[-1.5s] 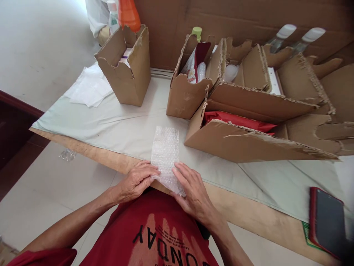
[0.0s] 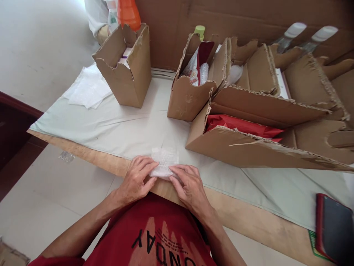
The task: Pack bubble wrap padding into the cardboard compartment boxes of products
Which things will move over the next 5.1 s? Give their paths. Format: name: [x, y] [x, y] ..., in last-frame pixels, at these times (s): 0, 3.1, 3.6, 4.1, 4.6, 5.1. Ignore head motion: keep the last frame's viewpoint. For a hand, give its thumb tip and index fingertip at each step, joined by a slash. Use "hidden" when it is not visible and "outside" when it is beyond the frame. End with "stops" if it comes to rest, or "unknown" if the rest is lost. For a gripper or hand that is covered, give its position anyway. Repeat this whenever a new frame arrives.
small bubble wrap piece: [164, 164] [208, 129] [170, 128] [123, 149] [131, 142] hidden
cardboard box of red snack bags: [260, 138] [259, 137] [224, 132] [148, 136] [129, 116] [155, 83]
left hand: [155, 174]/[160, 164] [214, 144]/[203, 120] [179, 156]/[172, 147] [137, 164]/[133, 155] unknown
right hand: [173, 174]/[167, 169] [276, 168]/[283, 158] [240, 170]/[238, 166] [179, 147]/[184, 129] [159, 121]/[161, 98] [165, 132]/[165, 123]

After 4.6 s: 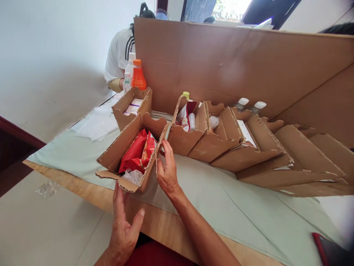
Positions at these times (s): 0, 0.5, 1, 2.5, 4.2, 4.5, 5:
cardboard box of red snack bags: [136, 154] [156, 128] [161, 120] stops
cardboard box of white and purple packs: [133, 107] [133, 107] [133, 107] [181, 170] [226, 173] stops
long bubble wrap sheet: hidden hidden hidden hidden [137, 166] [177, 215] [206, 215]
right hand: [159, 158]/[162, 140] [163, 166]/[162, 157] [163, 165]/[160, 159] [212, 186]/[205, 173] [231, 213]/[238, 202] [203, 218]/[207, 201] [242, 244]/[255, 233]

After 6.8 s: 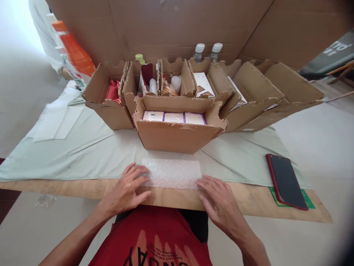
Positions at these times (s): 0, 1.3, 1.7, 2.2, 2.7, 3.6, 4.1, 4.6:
cardboard box of white and purple packs: [176, 126] [176, 126] [176, 126] [176, 126] [176, 126] [183, 141] [161, 133] [62, 157]
long bubble wrap sheet: [171, 174] [175, 179] [188, 109] [180, 120] [178, 118] [180, 139] [159, 131] [64, 151]
left hand: [148, 187]/[150, 181] [144, 172]/[145, 157] [146, 100]/[157, 101] [152, 114]/[161, 114] [161, 113]/[153, 118] [149, 156]/[141, 142] [137, 156]/[118, 136] [82, 186]/[47, 184]
right hand: [204, 192]/[196, 183] [206, 177]/[208, 165] [222, 106]/[225, 106] [207, 115]/[209, 120] [191, 113]/[193, 115] [201, 156]/[203, 141] [183, 147]/[186, 133] [91, 135]/[94, 112]

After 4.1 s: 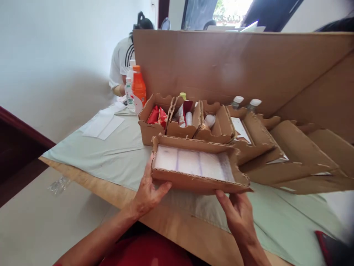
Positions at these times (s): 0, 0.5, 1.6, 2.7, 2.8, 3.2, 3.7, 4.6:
cardboard box of white and purple packs: [196, 166] [108, 159] [129, 113] [136, 111] stops
long bubble wrap sheet: [194, 163] [109, 153] [129, 108] [133, 107] [133, 107] [133, 107] [133, 107] hidden
cardboard box with maroon and white packet: [184, 117] [184, 117] [184, 117] [182, 124] [182, 124] [174, 123] [178, 120] [178, 120]
cardboard box with orange snack packet: [213, 123] [213, 123] [213, 123] [213, 123] [213, 123] [213, 123] [215, 128] [207, 128]
cardboard box with white carton: [245, 133] [245, 133] [245, 133] [245, 133] [245, 133] [245, 133] [245, 133] [245, 141]
left hand: [169, 180]/[154, 155] [107, 189]/[85, 177] [137, 134]/[115, 122] [172, 131]/[167, 130] [172, 130]/[168, 131] [161, 129]/[159, 131] [201, 139]/[215, 125] [234, 148]/[234, 146]
right hand: [216, 186]/[217, 173] [137, 148]/[140, 130] [141, 162]/[136, 159] [212, 166]/[209, 156] [206, 164]/[204, 153] [192, 163]/[190, 151] [206, 169]/[209, 156] [233, 174]/[238, 162]

